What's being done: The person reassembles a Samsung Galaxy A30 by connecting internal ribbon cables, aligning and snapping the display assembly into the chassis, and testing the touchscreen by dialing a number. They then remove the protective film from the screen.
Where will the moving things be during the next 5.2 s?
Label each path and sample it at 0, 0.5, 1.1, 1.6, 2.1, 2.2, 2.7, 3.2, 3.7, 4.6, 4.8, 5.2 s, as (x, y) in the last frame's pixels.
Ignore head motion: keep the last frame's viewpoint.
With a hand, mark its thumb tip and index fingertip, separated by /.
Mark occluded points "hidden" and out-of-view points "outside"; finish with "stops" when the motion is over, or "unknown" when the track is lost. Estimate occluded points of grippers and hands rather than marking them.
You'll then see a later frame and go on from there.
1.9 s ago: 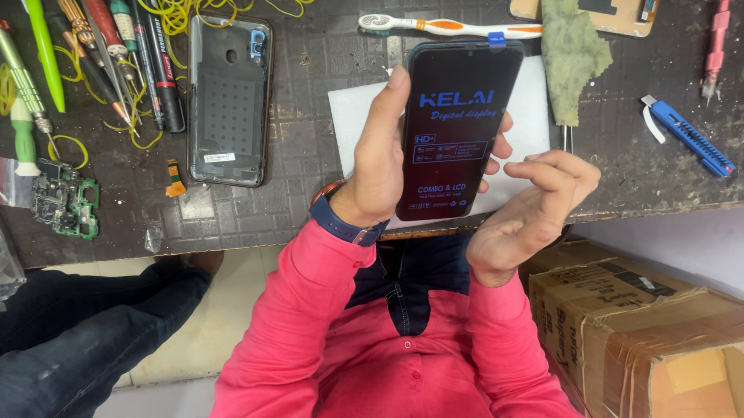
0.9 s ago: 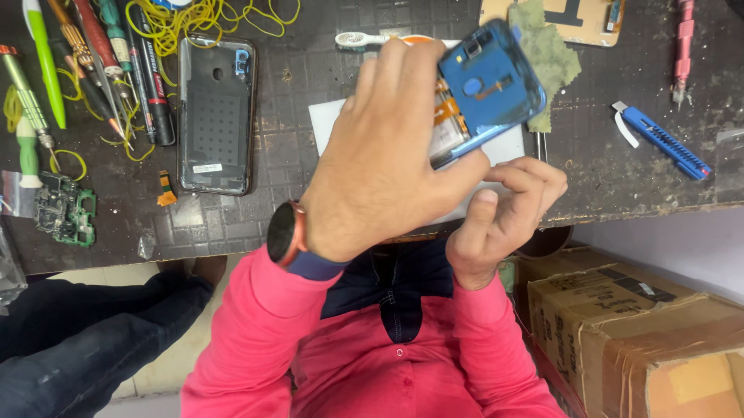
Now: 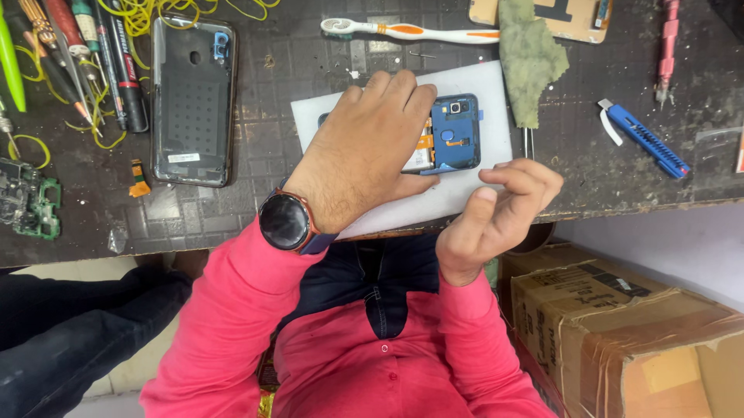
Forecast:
blue Samsung smartphone without back cover: (400, 139) (395, 141) (391, 140) (391, 140) (393, 137) (393, 137) (397, 139) (395, 139) (395, 138) (410, 101) (414, 130) (417, 161)
clear KELAI protective screen film: hidden hidden hidden hidden hidden hidden hidden hidden hidden hidden (416, 130) (417, 161)
left hand: (426, 181)/(422, 103) (434, 183)/(423, 94) (435, 178)/(420, 94) (437, 178)/(422, 92) (437, 174)/(421, 93) (438, 174)/(422, 93) (440, 175)/(427, 95) (435, 175)/(417, 100) (433, 172)/(429, 98) (417, 76)/(448, 52) (367, 65)/(455, 68) (372, 87)/(465, 98)
right hand: (485, 189)/(490, 172) (491, 190)/(494, 173) (471, 174)/(481, 147) (471, 174)/(459, 143) (479, 167)/(470, 146) (479, 167)/(473, 141) (488, 162)/(489, 143) (503, 168)/(509, 156) (506, 169)/(510, 160) (510, 171)/(512, 164) (508, 171)/(514, 167) (519, 159)/(515, 139)

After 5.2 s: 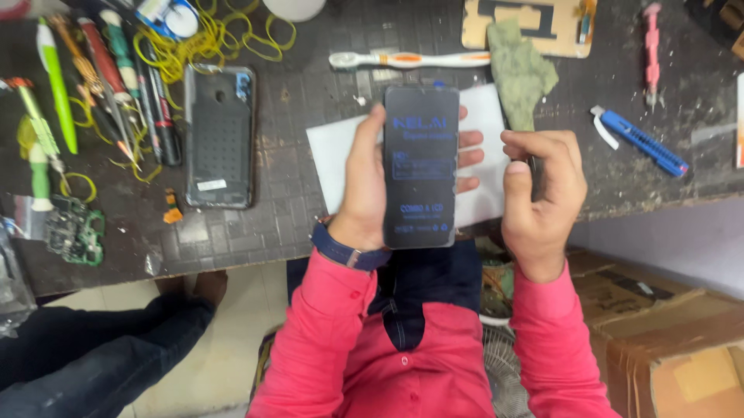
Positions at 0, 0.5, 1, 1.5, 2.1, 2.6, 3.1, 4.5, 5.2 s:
blue Samsung smartphone without back cover: (421, 167) (435, 169) (434, 170) (433, 165) (424, 165) (423, 160) (420, 156) stops
clear KELAI protective screen film: (421, 167) (435, 169) (433, 171) (430, 169) (422, 170) (417, 171) (414, 172) (422, 204) (442, 245)
left hand: (375, 104)/(461, 107) (394, 106)/(480, 119) (390, 105)/(476, 116) (386, 103)/(469, 112) (371, 99)/(452, 114) (368, 96)/(448, 106) (364, 91)/(448, 106) (355, 95)/(441, 92) (356, 94)/(444, 95)
right hand: (515, 158)/(509, 140) (473, 81)/(465, 88) (461, 84)/(468, 76) (469, 96)/(469, 92) (445, 117)/(445, 112) (443, 147)/(453, 145) (446, 174)/(454, 166) (470, 243)/(484, 237) (517, 286)/(529, 286)

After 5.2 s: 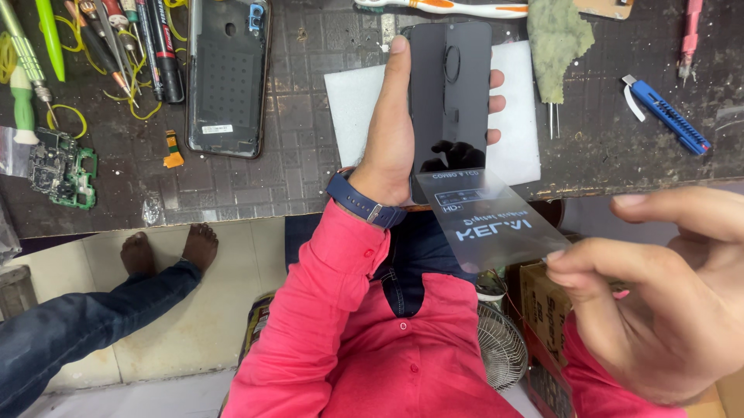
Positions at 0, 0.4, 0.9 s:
clear KELAI protective screen film: (477, 209) (494, 240) hidden
right hand: (555, 255)/(575, 253) (584, 291)/(604, 285) unknown

